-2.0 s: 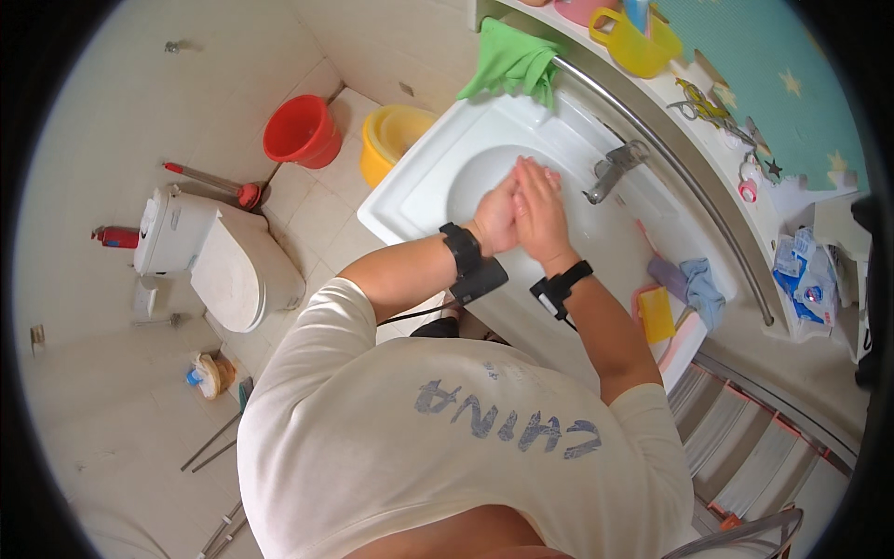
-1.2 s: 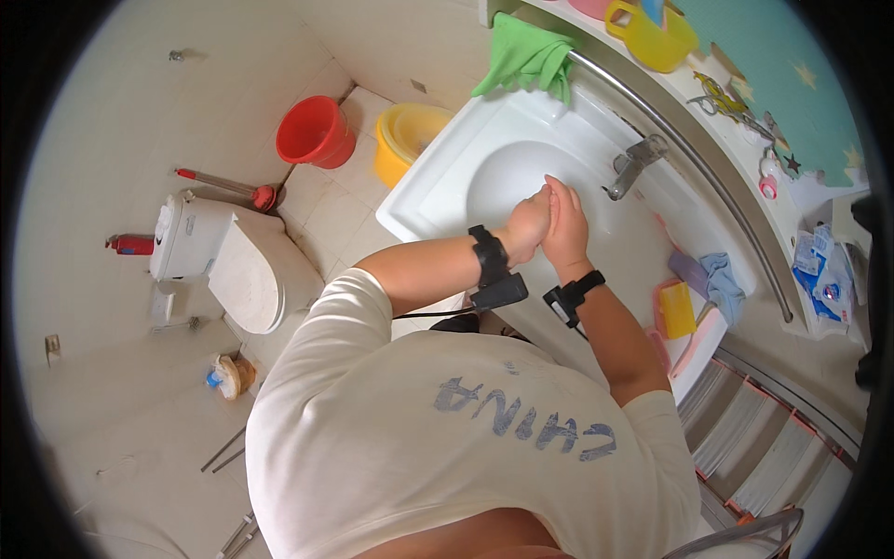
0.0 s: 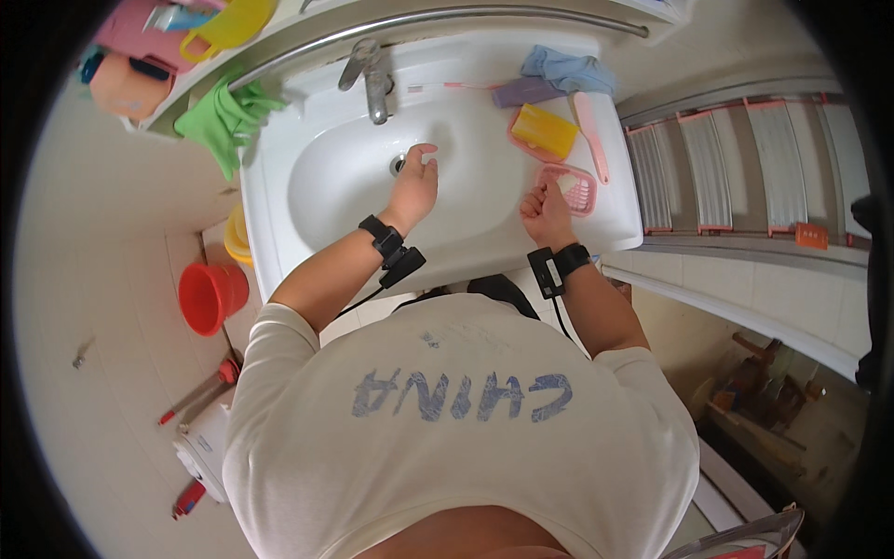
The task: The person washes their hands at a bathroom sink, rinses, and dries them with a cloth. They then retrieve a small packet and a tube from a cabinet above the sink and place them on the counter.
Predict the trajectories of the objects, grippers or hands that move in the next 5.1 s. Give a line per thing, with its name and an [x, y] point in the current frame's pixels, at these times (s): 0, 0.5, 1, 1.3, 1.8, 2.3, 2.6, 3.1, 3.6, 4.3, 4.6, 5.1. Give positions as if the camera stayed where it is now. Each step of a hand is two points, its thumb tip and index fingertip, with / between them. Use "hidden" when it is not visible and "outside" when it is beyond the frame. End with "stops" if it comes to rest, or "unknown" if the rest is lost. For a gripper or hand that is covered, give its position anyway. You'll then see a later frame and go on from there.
left hand: [434, 159]/[434, 153] [434, 133]/[441, 109] [400, 158]/[405, 153] [387, 154]/[388, 153] [356, 120]/[361, 134] [355, 109]/[354, 122] [410, 137]/[415, 143] [387, 136]/[393, 139] [408, 130]/[413, 136] [390, 154]/[392, 161] [409, 154]/[406, 148] [383, 148]/[377, 146]
right hand: [546, 172]/[544, 188] [437, 128]/[416, 126] [353, 168]/[366, 177] [362, 166]/[356, 164] [389, 168]/[382, 171] [385, 144]/[384, 151] [391, 152]/[389, 158] [378, 148]/[375, 151] [388, 156]/[386, 157] [376, 141]/[381, 150] [373, 147]/[380, 147] [393, 153]/[396, 154]

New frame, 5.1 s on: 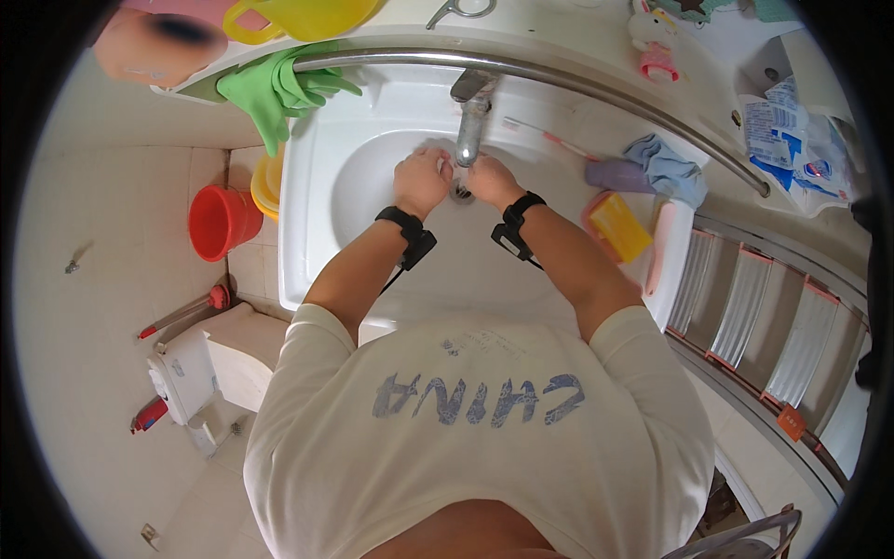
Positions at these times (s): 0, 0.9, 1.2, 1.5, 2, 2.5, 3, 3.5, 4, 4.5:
left hand: [452, 167]/[445, 160] [454, 154]/[458, 154] [450, 149]/[457, 151] [476, 153]/[479, 153] [465, 147]/[476, 154] [460, 168]/[451, 139] [438, 194]/[432, 154] [492, 215]/[488, 191] [563, 223]/[538, 225] [460, 193]/[436, 167]
right hand: [459, 171]/[461, 171] [439, 171]/[441, 172] [444, 160]/[440, 171] [473, 159]/[467, 168] [473, 160]/[477, 165] [482, 135]/[472, 96] [467, 140]/[453, 105] [585, 234]/[594, 227] [635, 236]/[637, 228] [550, 219]/[548, 190]

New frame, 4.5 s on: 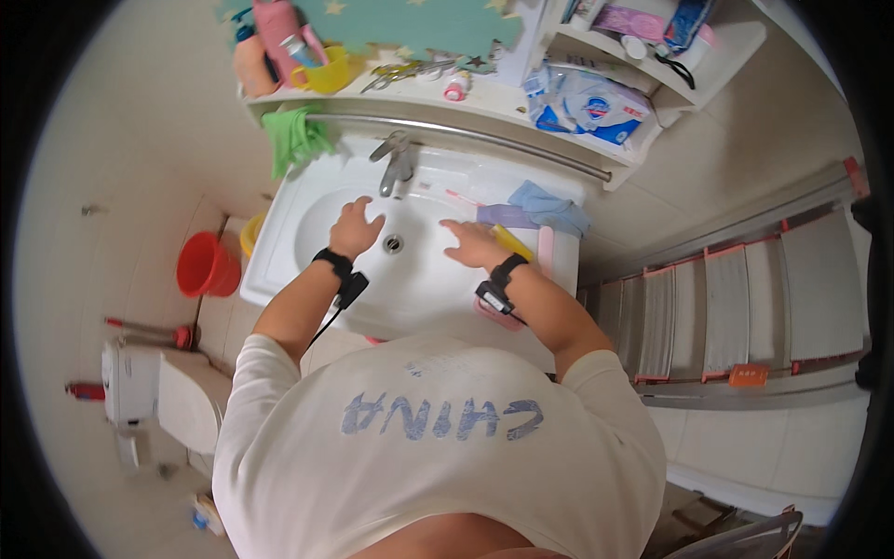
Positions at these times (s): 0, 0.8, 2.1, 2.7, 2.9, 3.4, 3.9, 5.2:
yellow soap bar: [514, 243] [514, 243] [514, 243] [500, 244] [495, 243] [513, 244] [517, 257] [506, 258]
left hand: [381, 217]/[370, 202] [433, 238]/[433, 218] [436, 270]/[435, 262] [428, 275]/[426, 269] [436, 277]/[434, 273] [474, 257]/[455, 254] [477, 251]/[465, 254] [461, 256]/[462, 247]
right hand: [447, 246]/[447, 227] [618, 103]/[627, 85] [497, 309]/[497, 298] [499, 262]/[510, 236] [495, 260]/[505, 229] [511, 254]/[521, 237] [518, 275]/[526, 247] [514, 272]/[506, 256]

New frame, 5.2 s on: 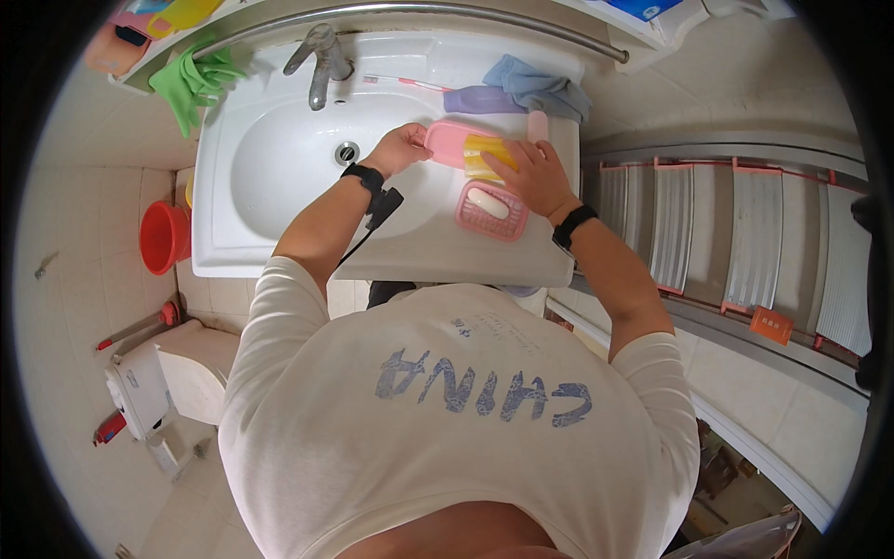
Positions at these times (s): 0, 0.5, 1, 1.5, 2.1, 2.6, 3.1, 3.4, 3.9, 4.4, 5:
solid pink soap tray: [458, 144] [456, 142] [468, 146] [488, 158] [496, 158] stops
left hand: [431, 154]/[431, 143] [432, 152]/[429, 143] [446, 146]/[441, 139] [452, 156]/[461, 148] [396, 145]/[396, 139] [323, 100]/[316, 111] [310, 104]/[309, 109] [324, 131]/[329, 130] [344, 129]/[347, 128] [329, 121]/[338, 122] [330, 114]/[338, 119]
right hand: [501, 172]/[489, 154] [511, 167]/[487, 153] [507, 166]/[501, 132] [503, 164]/[497, 130] [497, 157]/[490, 125] [366, 147]/[368, 141] [333, 124]/[330, 130] [331, 123]/[335, 122] [341, 118]/[351, 117] [328, 119]/[335, 118] [328, 128]/[337, 135]

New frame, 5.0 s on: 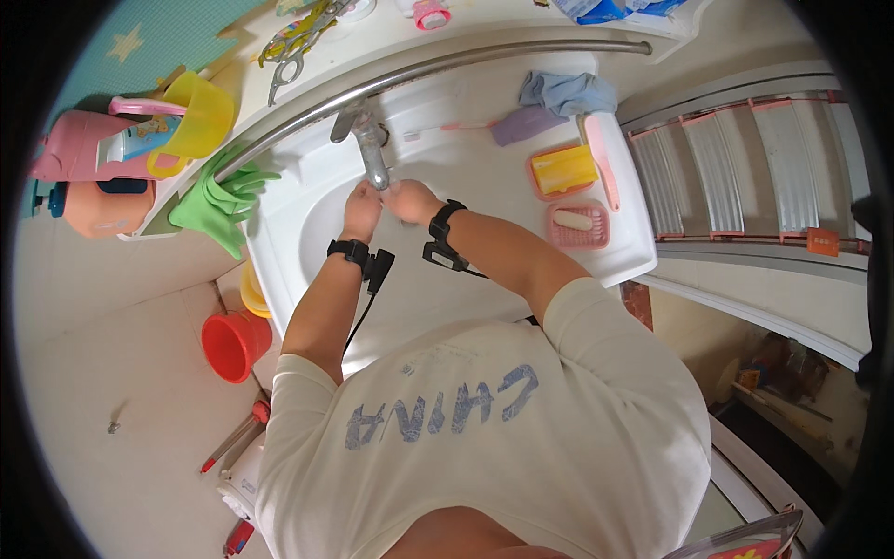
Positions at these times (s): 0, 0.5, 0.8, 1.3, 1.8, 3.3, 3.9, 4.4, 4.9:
small pink and purple packet: hidden hidden hidden hidden hidden hidden [753, 48] [627, 152] [611, 154]
left hand: [373, 182]/[382, 184] [367, 194]/[375, 195] [384, 183]/[390, 182] [401, 182]/[396, 187] [400, 216]/[386, 206] [500, 212]/[474, 185] [497, 222]/[476, 195] [516, 229]/[499, 203] [502, 246]/[484, 223]
right hand: [381, 197]/[391, 200] [370, 197]/[371, 198] [388, 189]/[395, 188] [373, 162]/[344, 138] [451, 181]/[434, 166] unknown

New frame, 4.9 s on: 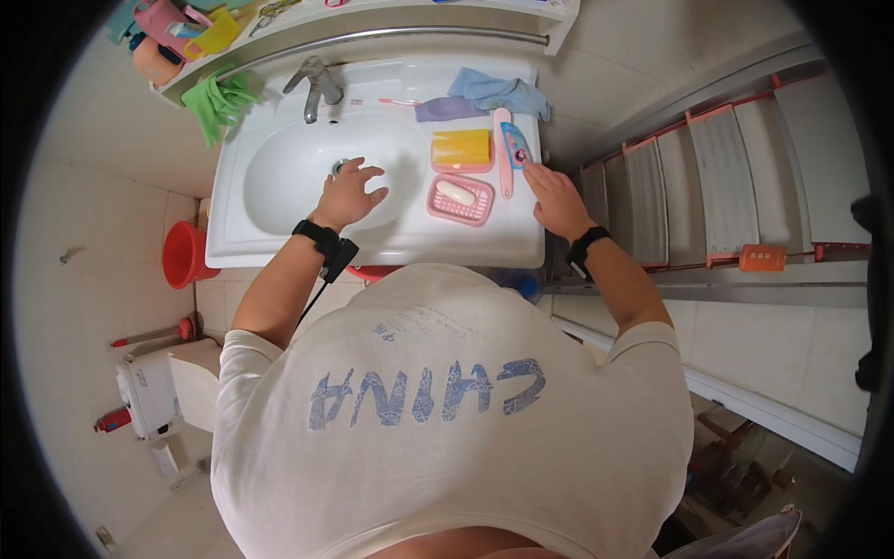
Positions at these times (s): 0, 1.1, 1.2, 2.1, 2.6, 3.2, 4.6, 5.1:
blue and yellow tube with white cap: outside outside outside outside outside outside [278, 130] [290, 129]
left hand: [383, 194]/[378, 174] [371, 193]/[365, 178] [368, 198]/[361, 183] [262, 286]/[233, 254] [294, 212]/[278, 182] [318, 170]/[315, 146] [287, 129]/[286, 119] [301, 132]/[299, 121]
right hand: [543, 199]/[528, 171] [500, 179]/[501, 161] [497, 181]/[496, 160] [461, 102]/[468, 79] outside outside unknown

